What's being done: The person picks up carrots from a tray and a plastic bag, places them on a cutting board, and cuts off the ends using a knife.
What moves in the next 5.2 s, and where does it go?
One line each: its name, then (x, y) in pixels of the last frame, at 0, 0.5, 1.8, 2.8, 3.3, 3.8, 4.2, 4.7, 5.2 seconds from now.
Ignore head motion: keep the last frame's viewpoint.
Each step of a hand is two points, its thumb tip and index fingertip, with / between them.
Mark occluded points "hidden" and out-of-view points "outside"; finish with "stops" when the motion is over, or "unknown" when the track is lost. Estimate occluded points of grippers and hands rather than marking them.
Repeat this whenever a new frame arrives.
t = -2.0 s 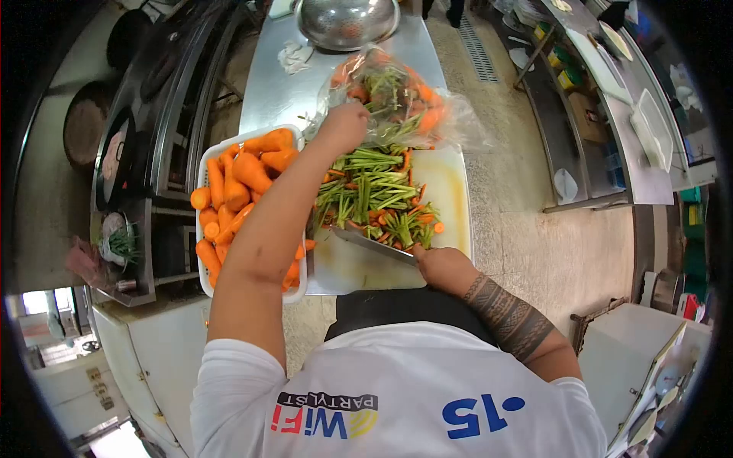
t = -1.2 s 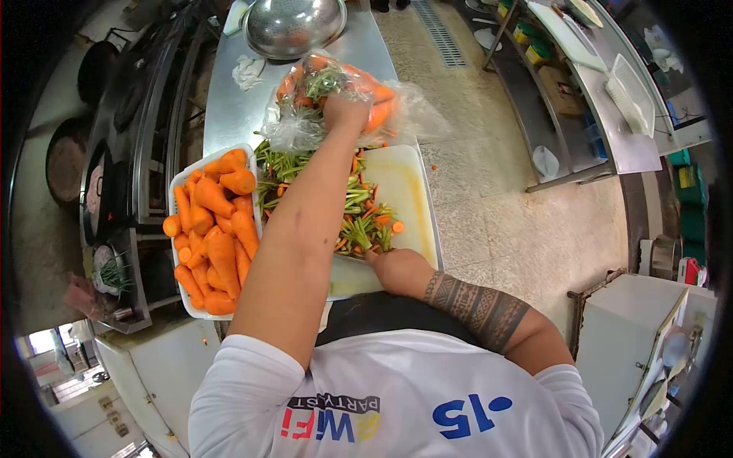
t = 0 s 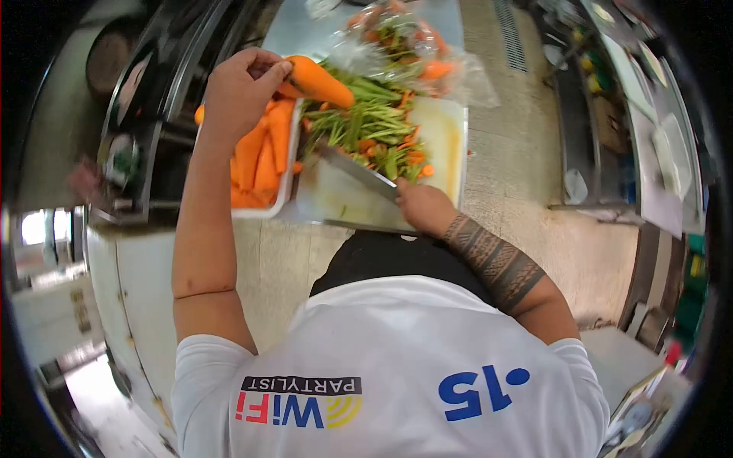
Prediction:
large kitchen knife: (360, 173) (358, 172) (341, 195) (358, 185) (345, 200) (337, 200) (354, 174) stops
long tapered carrot: (318, 82) (327, 222) (350, 216) (338, 218) (345, 218) (346, 223) (284, 199) (236, 128) (227, 133)
left hand: (287, 66)/(278, 69) (333, 188)/(324, 180) (351, 242)/(332, 223) (345, 235)/(324, 218) (349, 239)/(328, 226) (351, 240)/(328, 226) (296, 211)/(267, 199) (239, 154)/(214, 145) (347, 51)/(351, 48)
right hand: (403, 202)/(405, 193) (399, 198)/(403, 188) (396, 220)/(395, 211) (404, 212)/(405, 201) (403, 223)/(402, 215) (388, 222)/(385, 213) (398, 199)/(400, 190) stops

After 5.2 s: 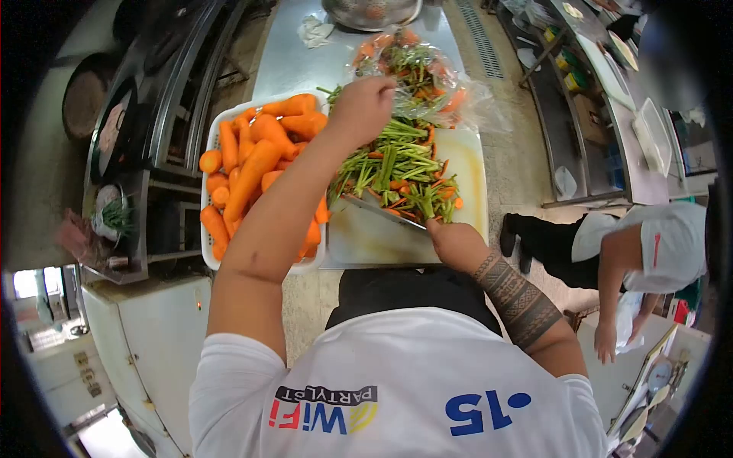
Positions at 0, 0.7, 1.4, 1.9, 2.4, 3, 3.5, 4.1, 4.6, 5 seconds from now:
large kitchen knife: (387, 213) (411, 221) (406, 219) (393, 210) (389, 215) (381, 228) (403, 218) (413, 212) (413, 211) (411, 243)
long slender carrot: hidden hidden (464, 92) (432, 103) (382, 259) (382, 273) (372, 278) (374, 224) (359, 243) (381, 266)
clear plastic bag of carrots: (415, 78) (415, 78) (424, 76) (445, 97) stops
left hand: (390, 92)/(389, 87) (433, 106)/(425, 95) (439, 93)/(429, 86) (405, 124)/(372, 109) (384, 289)/(365, 277) (385, 298)/(364, 286) (367, 293)/(347, 273) (386, 221)/(352, 199) (369, 262)/(341, 249) (390, 285)/(366, 271)
right hand: (440, 239)/(438, 232) (440, 237)/(435, 230) (440, 239)/(437, 233) (441, 233)/(440, 226) (436, 229)/(435, 222) (429, 240)/(426, 234) (446, 234)/(447, 226) (453, 232)/(452, 220) (455, 236)/(457, 227) (470, 256)/(471, 249)

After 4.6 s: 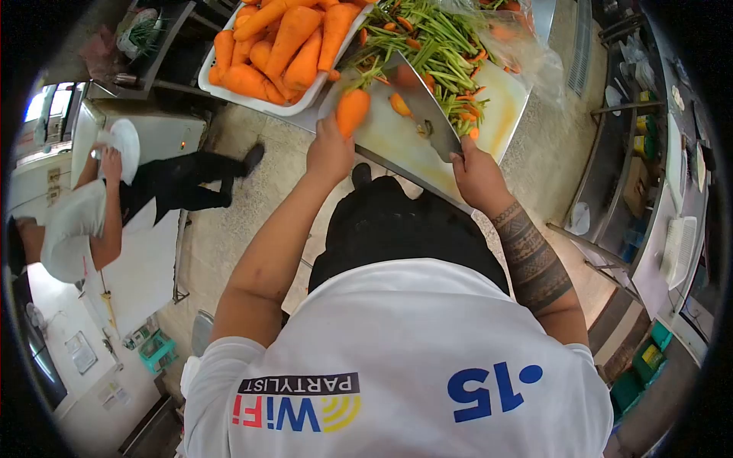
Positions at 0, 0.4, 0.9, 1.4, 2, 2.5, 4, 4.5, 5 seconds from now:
large kitchen knife: (424, 108) (403, 131) (386, 136) (393, 110) (398, 101) (398, 100) (407, 94) (403, 99) (390, 99)
long slender carrot: (352, 112) (362, 149) (365, 149) (352, 159) (289, 81) outside stops
medium carrot: hidden hidden hidden hidden hidden hidden hidden (405, 4) (371, 156)
clear plastic bag of carrots: (513, 32) (513, 32) (513, 32) (513, 32) (513, 32) (513, 32) (503, 15) (512, 26) (512, 26)
left hand: (353, 139)/(331, 113) (361, 173)/(345, 148) (360, 174)/(347, 152) (355, 176)/(339, 154) (296, 101)/(273, 77) (263, 4)/outside (488, 26)/(474, 10) (395, 38)/(366, 17) (366, 183)/(350, 159)
right hand: (454, 156)/(462, 151) (459, 181)/(465, 175) (450, 178)/(445, 167) (435, 151)/(436, 142) (433, 141)/(439, 134) (431, 144)/(439, 139) (438, 147)/(438, 141) (439, 143)/(443, 137) (435, 145)/(436, 134)

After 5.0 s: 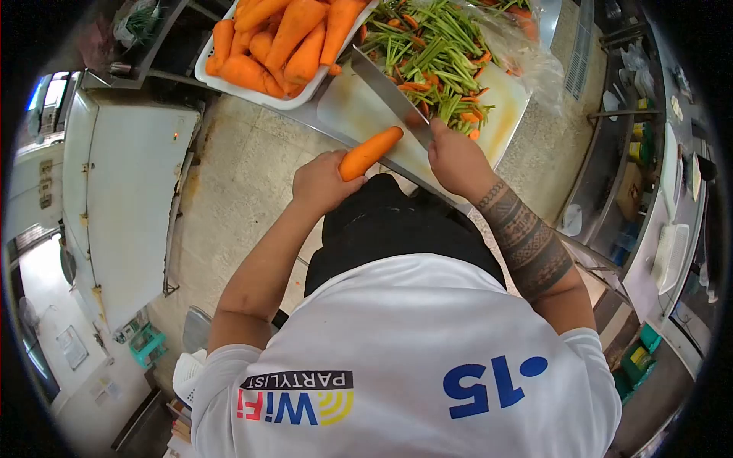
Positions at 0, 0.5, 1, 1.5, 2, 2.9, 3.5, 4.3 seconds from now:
large kitchen knife: (392, 97) (408, 108) (414, 109) (419, 103) (379, 122) (398, 101) stops
medium carrot: (370, 153) (368, 153) (372, 138) (369, 150) (373, 147) (289, 71) (228, 46) (225, 42)
left hand: (364, 181)/(348, 156) (345, 167)/(347, 143) (385, 133)/(352, 135) (368, 177)/(358, 155) (362, 176)/(355, 156) (294, 91)/(275, 64) (219, 62)/(230, 28) (227, 45)/(216, 28)
right hand: (435, 145)/(437, 134) (445, 152)/(445, 143) (446, 162)/(450, 153) (451, 163)/(458, 156) (439, 166)/(438, 156) (431, 147)/(439, 138) (429, 150)/(436, 139) (428, 152)/(433, 147)

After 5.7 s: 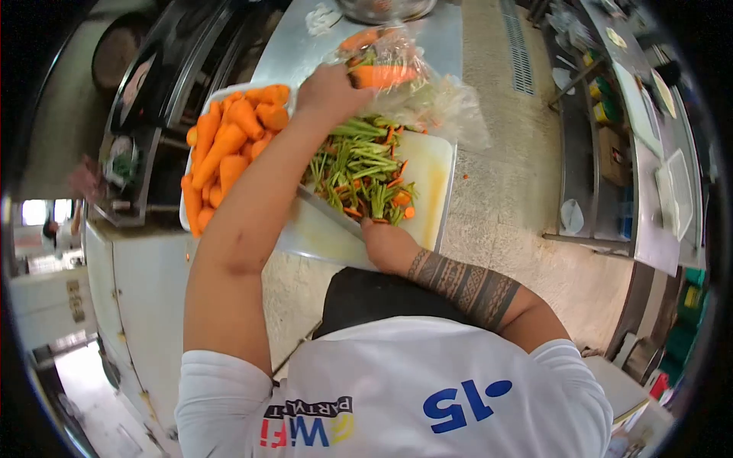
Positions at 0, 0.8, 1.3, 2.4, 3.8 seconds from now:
large kitchen knife: (332, 212) (313, 212) (333, 216) (366, 198) (324, 223)
thick carrot: (380, 77) (299, 258) (298, 257) (306, 213) (318, 238)
clear plastic bag of carrots: (401, 74) (373, 84) stops
left hand: (374, 93)/(347, 83) (288, 277)/(290, 280) (290, 275)/(286, 278) (307, 198)/(290, 167) (324, 265)/(303, 246)
right hand: (370, 242)/(371, 235) (355, 241)/(357, 228) (374, 245)/(375, 234) (398, 222)/(400, 210) (376, 250)/(373, 241)

